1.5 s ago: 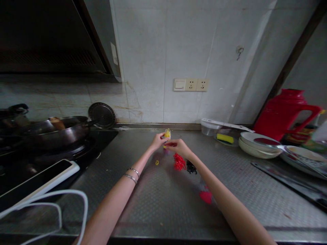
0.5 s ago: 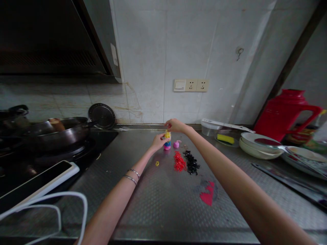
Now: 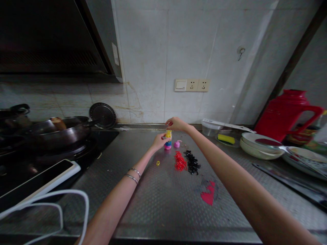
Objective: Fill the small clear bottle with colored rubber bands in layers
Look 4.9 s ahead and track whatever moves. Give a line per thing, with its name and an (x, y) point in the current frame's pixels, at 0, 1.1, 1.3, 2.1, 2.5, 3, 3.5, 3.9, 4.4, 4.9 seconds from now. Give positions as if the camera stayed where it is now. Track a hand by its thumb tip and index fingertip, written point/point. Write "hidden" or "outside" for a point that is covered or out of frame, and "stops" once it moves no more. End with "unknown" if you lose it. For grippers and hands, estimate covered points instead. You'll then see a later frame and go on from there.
yellow rubber band: (158, 163) (158, 163) (158, 163) (158, 163) (158, 163) (158, 163) (158, 163) (161, 159) (167, 128) (169, 129)
left hand: (170, 139)/(171, 135) (171, 138)/(170, 135) (171, 138)/(170, 135) (171, 138)/(170, 135) (170, 138)/(170, 135) (163, 148)/(163, 146) (159, 165)/(158, 163) (161, 158)/(161, 158) (167, 129)/(167, 129) (168, 127)/(168, 126)
right hand: (168, 129)/(166, 125) (168, 132)/(171, 125) (168, 131)/(171, 126) (167, 135)/(170, 130) (168, 136)/(168, 135) stops

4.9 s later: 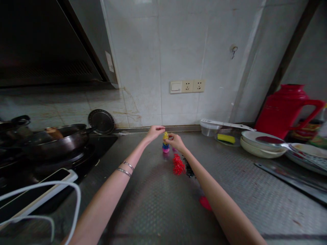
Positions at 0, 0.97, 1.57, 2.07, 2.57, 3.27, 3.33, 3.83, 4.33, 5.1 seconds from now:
small clear bottle: (166, 143) (166, 143) (165, 143) (165, 144) (165, 143) (166, 143) (166, 143) (165, 146) (166, 150) (165, 151)
left hand: (164, 131)/(165, 129) (168, 147)/(168, 145) (168, 147)/(168, 144) (168, 147)/(168, 145) (168, 147)/(168, 146) (169, 147)/(168, 144) (169, 147)/(168, 144) (168, 151)/(168, 147) (169, 155)/(169, 151) (169, 157)/(169, 149)
right hand: (165, 140)/(166, 138) (169, 126)/(168, 132) unknown

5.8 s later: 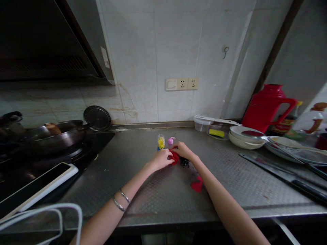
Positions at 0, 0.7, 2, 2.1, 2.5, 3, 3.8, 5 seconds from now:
small clear bottle: (161, 144) (161, 144) (161, 144) (161, 144) (161, 144) (161, 144) (161, 146) (154, 139)
bunch of red rubber bands: hidden (172, 160) (163, 135) (163, 136) (162, 137) (161, 139) hidden hidden
bunch of red rubber bands: hidden (170, 150) (170, 149) (170, 149) (170, 149) (171, 149) (161, 132) hidden
left hand: (175, 160)/(174, 159) (173, 162)/(174, 163) (162, 137)/(162, 137) (163, 136)/(162, 136) (163, 135)/(163, 135) (161, 143)/(158, 133) (164, 152)/(163, 144) (158, 146)/(158, 141)
right hand: (172, 150)/(171, 151) (173, 148)/(171, 149) (173, 149)/(171, 150) (173, 149)/(170, 150) (172, 150)/(170, 151) (173, 148)/(171, 148) (164, 131)/(162, 132) (169, 141)/(165, 140)

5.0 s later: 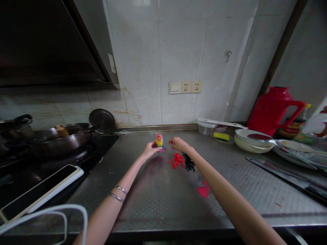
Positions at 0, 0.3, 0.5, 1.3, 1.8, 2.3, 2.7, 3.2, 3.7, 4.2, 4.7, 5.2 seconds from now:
small clear bottle: (159, 142) (159, 143) (160, 144) (164, 146) stops
red rubber band: hidden (166, 150) (166, 150) (165, 134) (166, 138) hidden hidden hidden hidden hidden hidden hidden
bunch of red rubber bands: hidden hidden hidden hidden hidden hidden (177, 157) (177, 155) (175, 153) (171, 138) (164, 138) (165, 139)
left hand: (163, 149)/(163, 144) (163, 150)/(162, 145) (163, 151)/(163, 146) (167, 153)/(167, 148) stops
right hand: (173, 144)/(169, 143) (167, 150)/(165, 149) (167, 149)/(166, 150) (169, 134)/(166, 134) (169, 138)/(163, 139) (181, 152)/(176, 148) (179, 159)/(176, 155) (177, 156)/(175, 156) (176, 153)/(175, 152) (171, 138)/(171, 137) (164, 135)/(163, 135) (166, 133)/(165, 137)

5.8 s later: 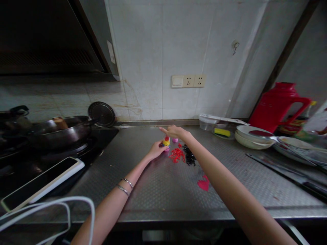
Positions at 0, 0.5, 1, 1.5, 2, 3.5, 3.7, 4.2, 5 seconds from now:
bunch of red rubber bands: hidden hidden hidden hidden (178, 145) (177, 135) (177, 136) (174, 133) (167, 130)
right hand: (160, 131)/(167, 137) (159, 131)/(167, 138) (167, 123)/(167, 131) (179, 144)/(178, 144) (179, 144)/(178, 144) (178, 137)/(176, 132) (178, 137)/(176, 133) (177, 135)/(175, 130) (168, 129)/(165, 125)

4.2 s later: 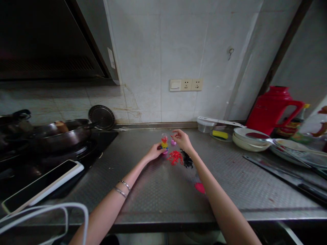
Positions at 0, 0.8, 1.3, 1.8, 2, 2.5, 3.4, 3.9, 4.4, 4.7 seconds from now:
small clear bottle: (165, 144) (165, 144) (165, 144) (168, 142) (172, 139) (174, 140) stops
bunch of red rubber bands: (172, 136) (165, 133) hidden hidden hidden hidden hidden hidden hidden hidden
bunch of red rubber bands: hidden hidden hidden hidden hidden hidden (171, 153) (168, 136) (174, 134) (174, 136)
left hand: (167, 150)/(167, 147) (166, 150)/(167, 147) (167, 150)/(167, 145) (168, 151)/(166, 143) (166, 151)/(165, 147) (169, 154)/(169, 153) (171, 153)/(173, 155) (168, 137)/(168, 137) (174, 132)/(174, 132) (175, 132)/(175, 133)
right hand: (175, 138)/(172, 133) (166, 132)/(163, 128) (165, 142)/(164, 139) (167, 141)/(168, 140) (172, 139)/(173, 138) (173, 142)/(174, 137) stops

